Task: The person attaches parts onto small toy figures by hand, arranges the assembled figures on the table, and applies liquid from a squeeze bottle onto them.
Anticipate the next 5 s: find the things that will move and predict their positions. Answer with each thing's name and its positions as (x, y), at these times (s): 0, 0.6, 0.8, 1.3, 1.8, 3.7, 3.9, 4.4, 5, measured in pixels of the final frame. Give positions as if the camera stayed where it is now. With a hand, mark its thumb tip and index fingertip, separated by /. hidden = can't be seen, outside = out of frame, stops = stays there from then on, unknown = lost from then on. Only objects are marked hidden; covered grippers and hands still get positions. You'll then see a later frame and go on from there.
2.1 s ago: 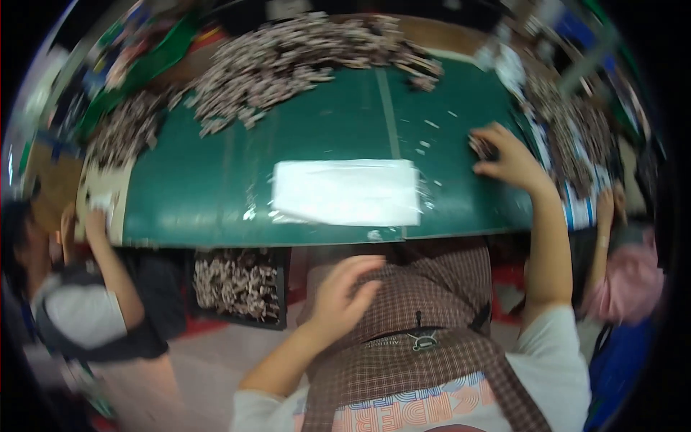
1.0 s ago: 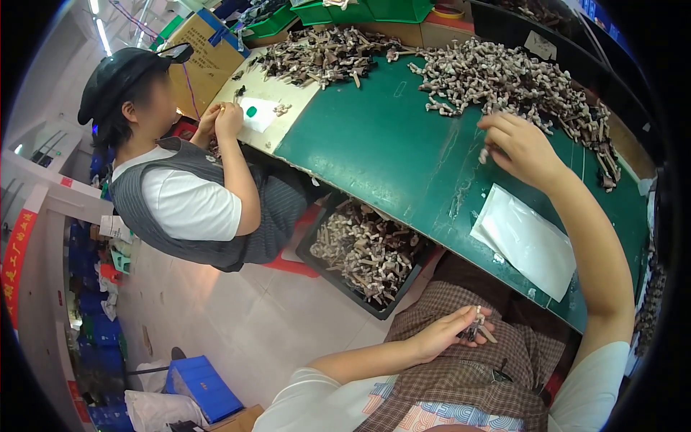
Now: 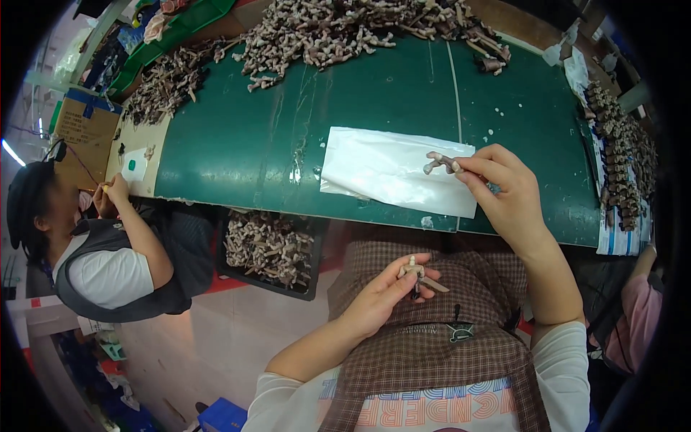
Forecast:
toy figure with brown apron and sword: (413, 279) (402, 271) (403, 272) (384, 252) (394, 254) (387, 282) (372, 285) (239, 247) hidden
small toy arm part: (441, 163) (422, 160) (420, 161) (453, 150) (410, 266) hidden hidden hidden hidden
left hand: (410, 271)/(425, 256) (410, 280)/(408, 243) (414, 297)/(405, 234) (395, 288)/(381, 213) (405, 288)/(392, 219) (373, 275)/(389, 257) (358, 277)/(371, 257) (247, 245)/(234, 237) (248, 283)/(233, 244)
right hand: (465, 174)/(464, 162) (447, 171)/(448, 162) (446, 172)/(447, 162) (469, 166)/(468, 153) (433, 265)/(434, 257) (402, 286)/(387, 273) (389, 296)/(374, 277) (396, 282)/(383, 271) (469, 111)/(463, 90)

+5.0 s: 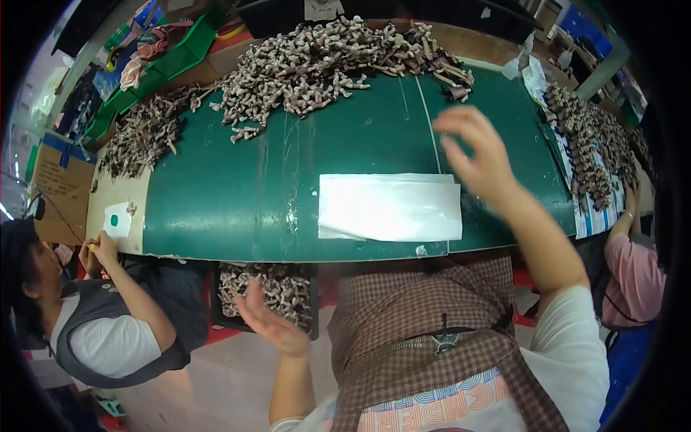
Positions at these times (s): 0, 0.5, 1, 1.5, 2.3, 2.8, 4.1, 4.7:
toy figure with brown apron and sword: hidden hidden hidden hidden hidden hidden (500, 196) (506, 215)
toy figure with brown apron and sword: hidden hidden hidden hidden (483, 146) (513, 142) (524, 197) (509, 213)
left hand: (263, 331)/(240, 294) outside/(545, 350) outside/(576, 316) outside/(564, 343) (505, 316)/(513, 263) (482, 159)/(478, 142) (502, 202)/(494, 176) (488, 237)/(498, 197)
right hand: (449, 145)/(443, 127) (438, 85)/(442, 63) (414, 72)/(410, 35) (445, 82)/(439, 61) (492, 159)/(487, 121) (509, 156)/(504, 125) (524, 217)/(533, 199) (516, 226)/(510, 191)

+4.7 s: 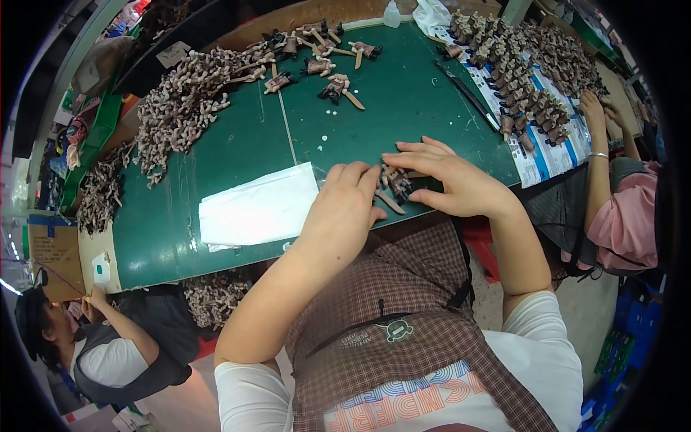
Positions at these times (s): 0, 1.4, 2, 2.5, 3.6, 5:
toy figure with brown apron and sword: (378, 189) (359, 194) stops
toy figure with brown apron and sword: (336, 87) hidden (316, 132) (325, 154) stops
toy figure with brown apron and sword: (317, 67) (317, 67) (317, 67) (327, 69) (381, 122) (366, 136)
left hand: (377, 215)/(376, 167) (361, 149)/(354, 120) (330, 157)/(325, 152) (338, 80)/(327, 56) (370, 209)/(381, 180) (355, 216)/(353, 184)
right hand: (417, 193)/(391, 156) (426, 112)/(402, 86) (414, 76)/(406, 67) (409, 86)/(401, 80) (398, 141)/(370, 109) (407, 187)/(389, 150)

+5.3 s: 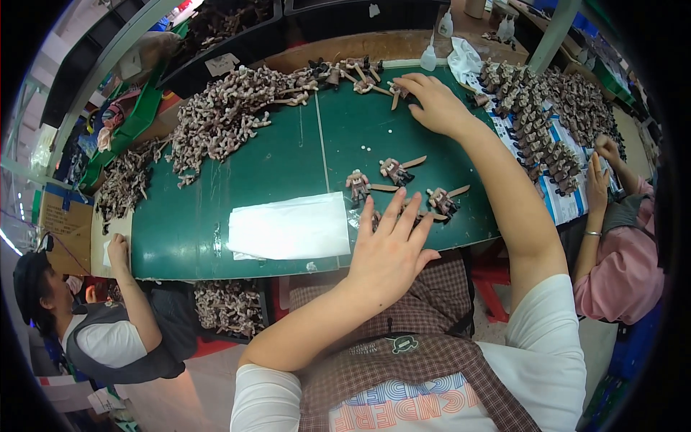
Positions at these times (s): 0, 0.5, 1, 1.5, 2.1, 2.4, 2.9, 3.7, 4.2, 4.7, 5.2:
toy figure with brown apron and sword: (401, 89) (418, 119) (423, 166) stops
toy figure with brown apron and sword: (364, 84) (364, 84) (364, 84) (364, 84) (375, 112) (367, 110) (324, 165) (321, 173) stops
toy figure with brown apron and sword: hidden hidden hidden hidden hidden hidden hidden (347, 79) (377, 100) (352, 137) (350, 155)
left hand: (428, 253)/(424, 215) (429, 221)/(407, 176) unknown
right hand: (410, 106)/(397, 84) (432, 139)/(424, 120) (447, 180)/(436, 162) (390, 97)/(388, 82) (397, 119)/(390, 101) (384, 108)/(373, 98) (329, 153)/(331, 152) (349, 92)/(346, 70) (381, 114)/(373, 96) (367, 137)/(339, 129) (365, 132)/(344, 111)

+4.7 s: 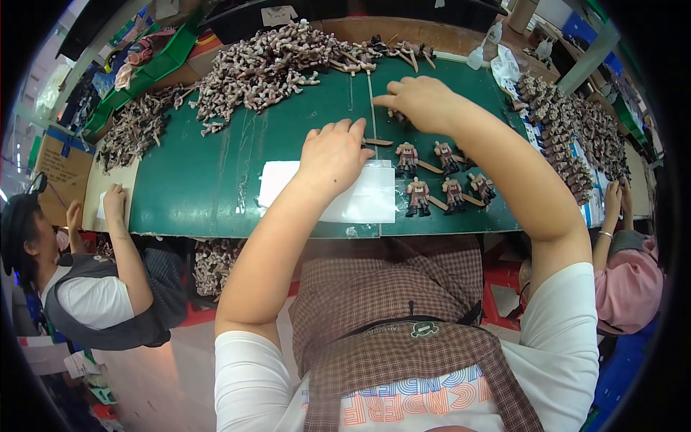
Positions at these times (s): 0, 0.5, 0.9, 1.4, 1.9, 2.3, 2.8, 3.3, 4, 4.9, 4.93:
toy figure with brown apron and sword: (397, 112) (396, 127) stops
toy figure with brown apron and sword: hidden (400, 46) (405, 52) (426, 93) (423, 120) stops
toy figure with brown apron and sword: hidden (424, 52) (424, 52) (424, 52) (424, 52) (433, 55) (443, 68) (454, 115) stops
toy figure with brown apron and sword: hidden hidden hidden hidden hidden (396, 49) (396, 49) (396, 49) (401, 51) (446, 70) (446, 70)
left hand: (365, 152)/(358, 123) (373, 159)/(369, 120) (422, 298)/(441, 252) (411, 307)/(427, 260) (393, 313)/(403, 266) (392, 314)/(401, 269) (385, 312)/(393, 269) (391, 315)/(399, 271) (390, 311)/(395, 269) (396, 316)/(405, 275) (397, 316)/(405, 275)
right hand: (413, 115)/(387, 102) (414, 110)/(394, 86) (410, 58)/(406, 36) (434, 105)/(421, 76) (441, 133)/(412, 106) (431, 74)/(426, 50) (450, 70)/(445, 66) (463, 113)/(456, 112) (399, 60)/(394, 38) (464, 68)/(466, 65) (462, 63)/(468, 60)

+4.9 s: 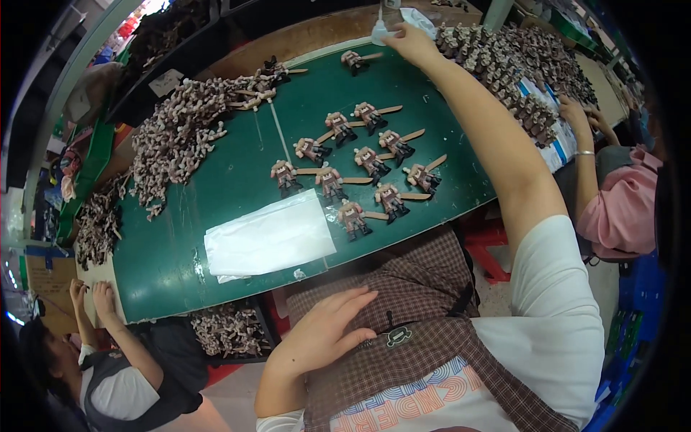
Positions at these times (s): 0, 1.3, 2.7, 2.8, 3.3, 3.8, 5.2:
small translucent squeeze bottle: (380, 33) (507, 191) (496, 187) (496, 187) (478, 203) (466, 205) (422, 218)
left hand: (375, 337)/(373, 294) (306, 252)/(312, 245) (301, 249)/(310, 246) (301, 247)/(311, 244) (299, 246)/(310, 244) (304, 244)/(318, 243) (325, 232)/(344, 238)
right hand: (376, 44)/(383, 37) (499, 224)/(509, 191) (478, 227)/(494, 192) (478, 226)/(494, 190) (469, 251)/(478, 207) (457, 253)/(466, 209) (426, 262)/(429, 218)

